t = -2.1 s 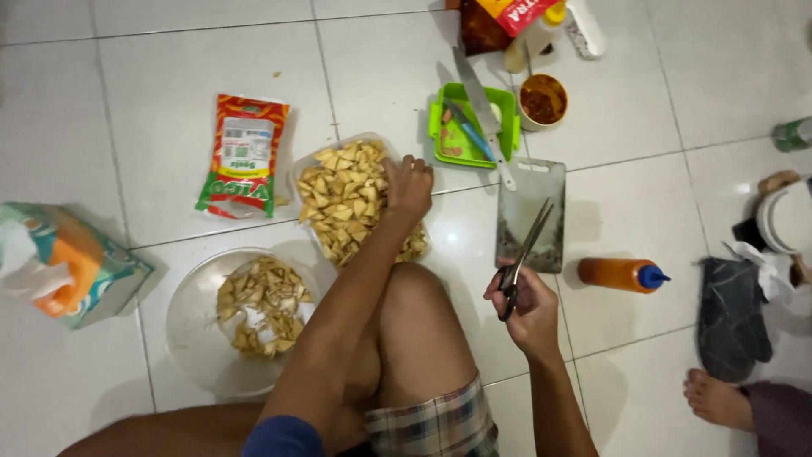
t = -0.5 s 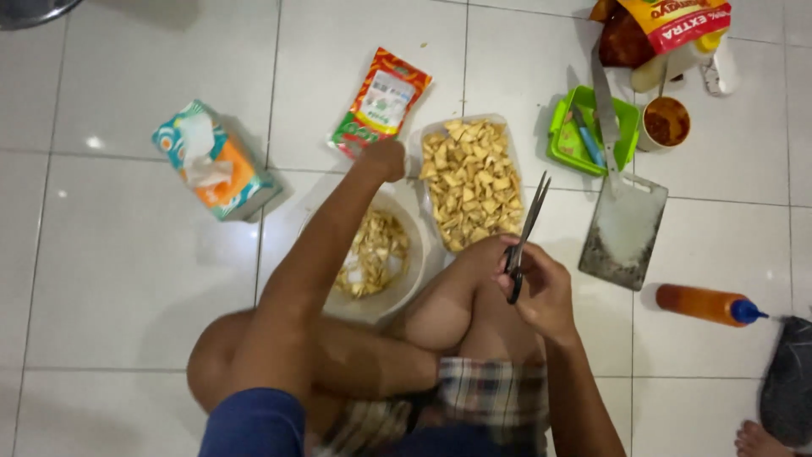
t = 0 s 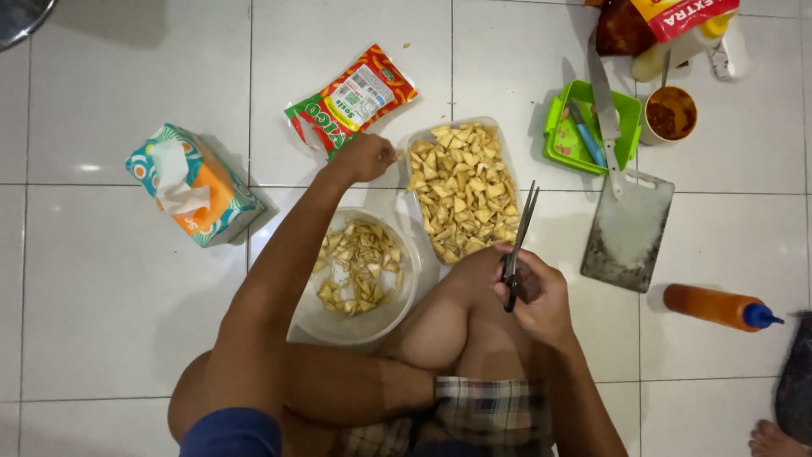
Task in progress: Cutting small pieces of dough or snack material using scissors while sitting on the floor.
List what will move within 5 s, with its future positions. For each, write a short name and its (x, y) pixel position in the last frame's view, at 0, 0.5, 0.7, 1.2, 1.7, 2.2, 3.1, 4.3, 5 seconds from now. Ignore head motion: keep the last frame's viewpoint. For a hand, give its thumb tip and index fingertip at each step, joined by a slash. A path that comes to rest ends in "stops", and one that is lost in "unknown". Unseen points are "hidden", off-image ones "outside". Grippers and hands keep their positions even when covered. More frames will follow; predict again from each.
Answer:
black-handled scissors: (516, 249) (520, 258) (517, 269) (502, 312) (473, 321) (474, 320) (457, 356) (408, 379) (409, 365)
yellow snack piece: hidden hidden hidden hidden hidden hidden (338, 268) (297, 313) (305, 286)
left hand: (390, 159)/(390, 159) (384, 174)/(387, 164) (347, 216)/(351, 212) (356, 229)/(352, 220) (374, 273)/(377, 268) (375, 278)/(371, 273) (328, 266)/(343, 262) (318, 326)/(290, 303) (311, 308)/(299, 297)
right hand: (491, 285)/(497, 248) (492, 294)/(501, 255) (489, 308)/(496, 265) (473, 351)/(483, 305) (448, 360)/(455, 311) (453, 359)/(457, 313) (442, 396)/(446, 317) (430, 444)/(398, 375) (429, 422)/(401, 360)

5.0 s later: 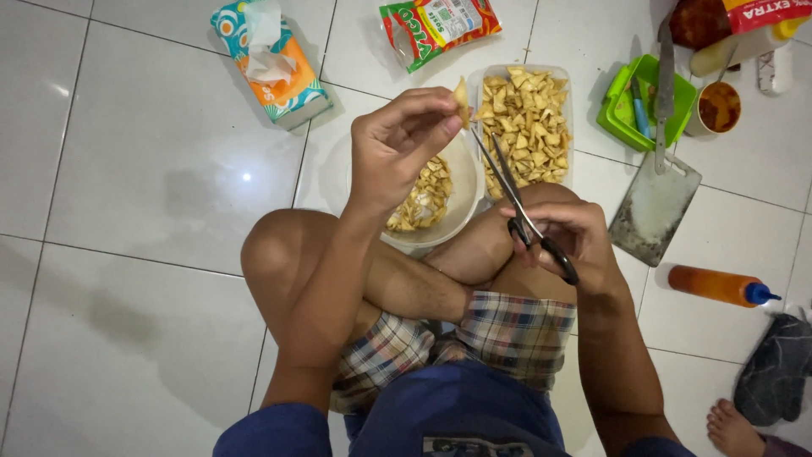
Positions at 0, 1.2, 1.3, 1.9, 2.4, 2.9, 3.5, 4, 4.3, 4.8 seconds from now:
black-handled scissors: (521, 211) (532, 210) (530, 208) (532, 208) (536, 210) (535, 210) (600, 223) (587, 203) (573, 214) (549, 211)
yellow snack piece: (462, 102) (477, 123) (478, 121) (485, 121) (489, 123) (482, 140) hidden hidden hidden hidden
left hand: (455, 130)/(453, 111) (479, 140)/(478, 117) (478, 142)/(476, 117) (472, 131)/(476, 113) (477, 134)/(478, 114) (477, 149)/(472, 112) (514, 114)/(525, 72) (411, 160)/(414, 152) (411, 165)/(404, 155) (502, 151)/(506, 108)
right hand: (534, 260)/(508, 211) (567, 247)/(524, 231) (563, 248)/(527, 233) (574, 252)/(522, 235) (574, 253)/(527, 239) (574, 253)/(532, 243) (625, 258)/(582, 241) (583, 253)/(561, 198) (566, 258)/(551, 207) (546, 271)/(529, 209)

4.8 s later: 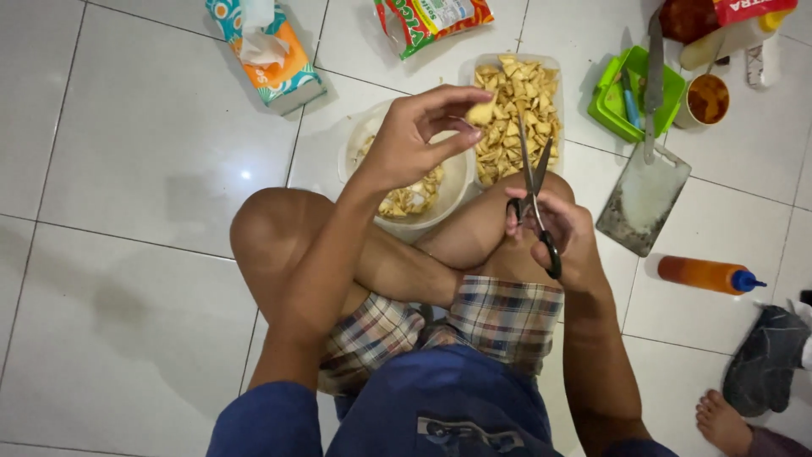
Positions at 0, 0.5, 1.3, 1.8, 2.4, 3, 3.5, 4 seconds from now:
black-handled scissors: (532, 198) (532, 197) (527, 202) (531, 202) (534, 213) stops
yellow snack piece: (481, 113) (473, 104) (467, 121) (479, 114) (481, 113) (491, 127) (491, 131) (493, 137)
left hand: (484, 137)/(488, 93) (476, 130)/(463, 94) (476, 143)/(472, 93) (479, 134)/(464, 121) (471, 146)/(473, 118) (482, 162)/(484, 132) (480, 140)/(484, 109) (488, 145)/(494, 131)
right hand: (527, 256)/(513, 197) (531, 254)/(509, 192) (529, 256)/(501, 199) (532, 255)/(505, 200) (570, 265)/(508, 234) (585, 255)/(516, 246) (586, 259)/(520, 246) (561, 253)/(526, 250)

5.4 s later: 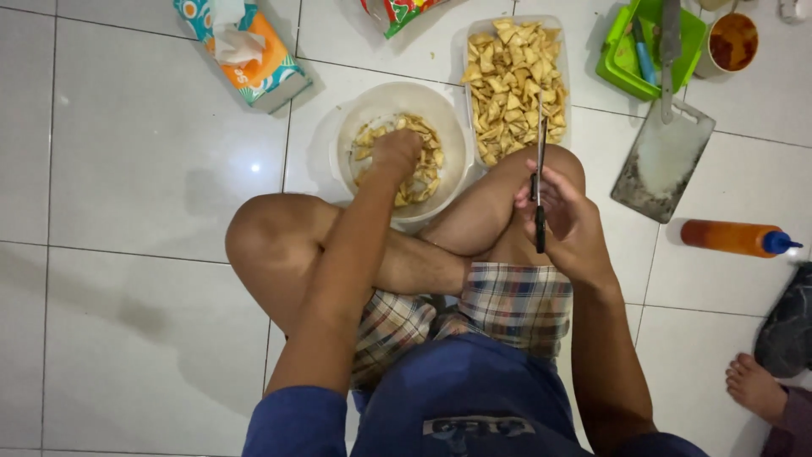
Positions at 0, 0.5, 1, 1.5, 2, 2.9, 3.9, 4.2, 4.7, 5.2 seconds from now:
black-handled scissors: (539, 182) (525, 191) (527, 201) (527, 194) (519, 199) (515, 194) (569, 190) (578, 185) (579, 183) (571, 185)
left hand: (411, 158)/(409, 155) (462, 106)/(451, 102) (471, 124)/(454, 85) (471, 136)/(474, 105) (469, 137)/(470, 101) (473, 116)/(465, 73) (500, 75)/(502, 38) (407, 97)/(412, 84) (374, 162)/(369, 160) (400, 154)/(396, 152)
right hand: (516, 225)/(530, 160) (515, 241)/(509, 174) (559, 248)/(503, 208) (567, 235)/(508, 213) (546, 246)/(512, 228) (538, 239)/(508, 229) (586, 214)/(547, 210) (593, 222)/(549, 201) (605, 237)/(537, 185) (590, 234)/(532, 186)

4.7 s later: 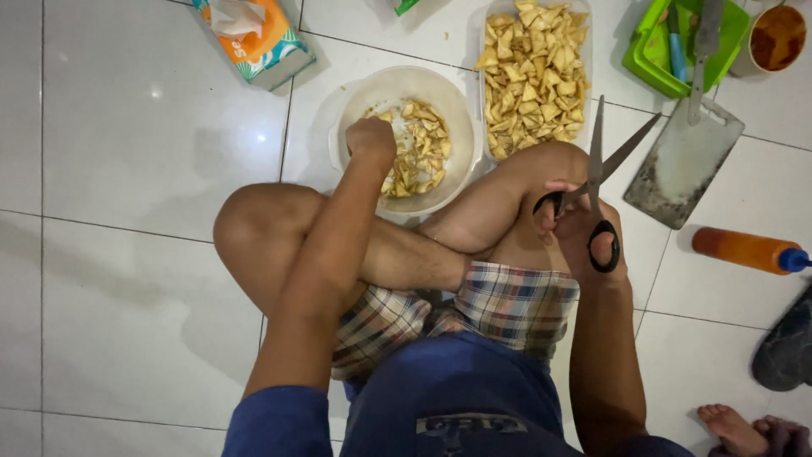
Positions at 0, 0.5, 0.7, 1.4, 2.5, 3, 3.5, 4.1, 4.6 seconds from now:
black-handled scissors: (593, 184) (584, 185) (565, 188) (533, 200) (532, 203) (534, 200) (536, 203) (547, 197) (537, 207)
yellow snack piece: hidden hidden (459, 119) (482, 102) (486, 114) (497, 106) (501, 109) (488, 82) (497, 97)
left hand: (381, 147)/(376, 144) (407, 140)/(403, 138) (458, 135)/(451, 109) (482, 129)/(484, 91) (486, 141)/(489, 102) (492, 125)/(497, 94) (491, 124)/(492, 103) (473, 99)/(478, 77) (488, 115)/(496, 77)
right hand: (615, 244)/(548, 183) (600, 240)/(542, 184) (577, 241)/(530, 178) (563, 250)/(501, 211) (560, 248)/(513, 232) (575, 249)/(511, 232) (578, 248)/(517, 237) (570, 243)/(518, 215) (566, 269)/(496, 219)

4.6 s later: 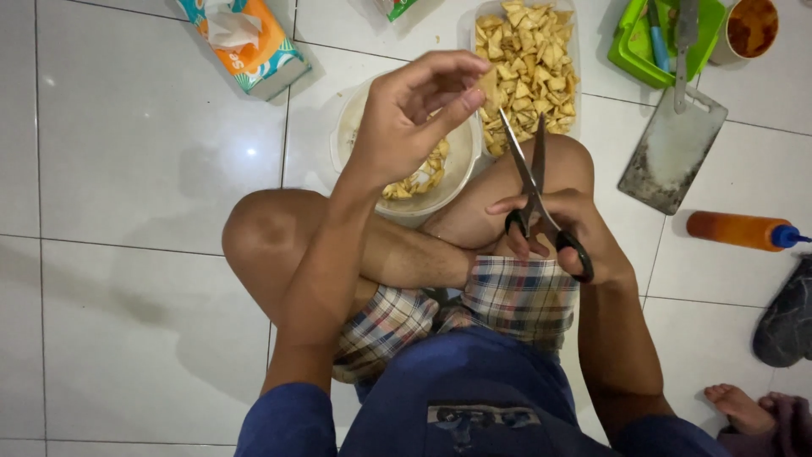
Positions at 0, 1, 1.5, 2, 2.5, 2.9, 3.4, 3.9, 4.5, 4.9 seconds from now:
black-handled scissors: (534, 196) (536, 193) (537, 193) (541, 191) (545, 188) (561, 177) (516, 156) (499, 142) (475, 144) (489, 114)
round translucent plastic bowl: (407, 145) (407, 145) (407, 145) (407, 145) (407, 145) (407, 145) (407, 145) (397, 138) (387, 130) (389, 124)
yellow snack piece: (488, 89) (495, 103) (495, 94) (502, 100) (494, 93) hidden hidden hidden hidden hidden
left hand: (481, 107)/(487, 69) (484, 119)/(488, 94) (484, 115)/(487, 85) (492, 116)/(497, 95) (487, 106)/(484, 86) (494, 68)/(506, 33) (435, 87)/(451, 49) (385, 110)/(405, 83) (347, 90)/(338, 63) (342, 85)/(364, 49)
right hand: (566, 253)/(494, 210) (584, 249)/(501, 226) (580, 241)/(508, 223) (578, 243)/(514, 226) (558, 237)/(516, 214) (548, 209)/(529, 184) (516, 200)/(528, 157) (505, 190)/(521, 160) (486, 171)/(488, 151) (520, 147)/(496, 137)

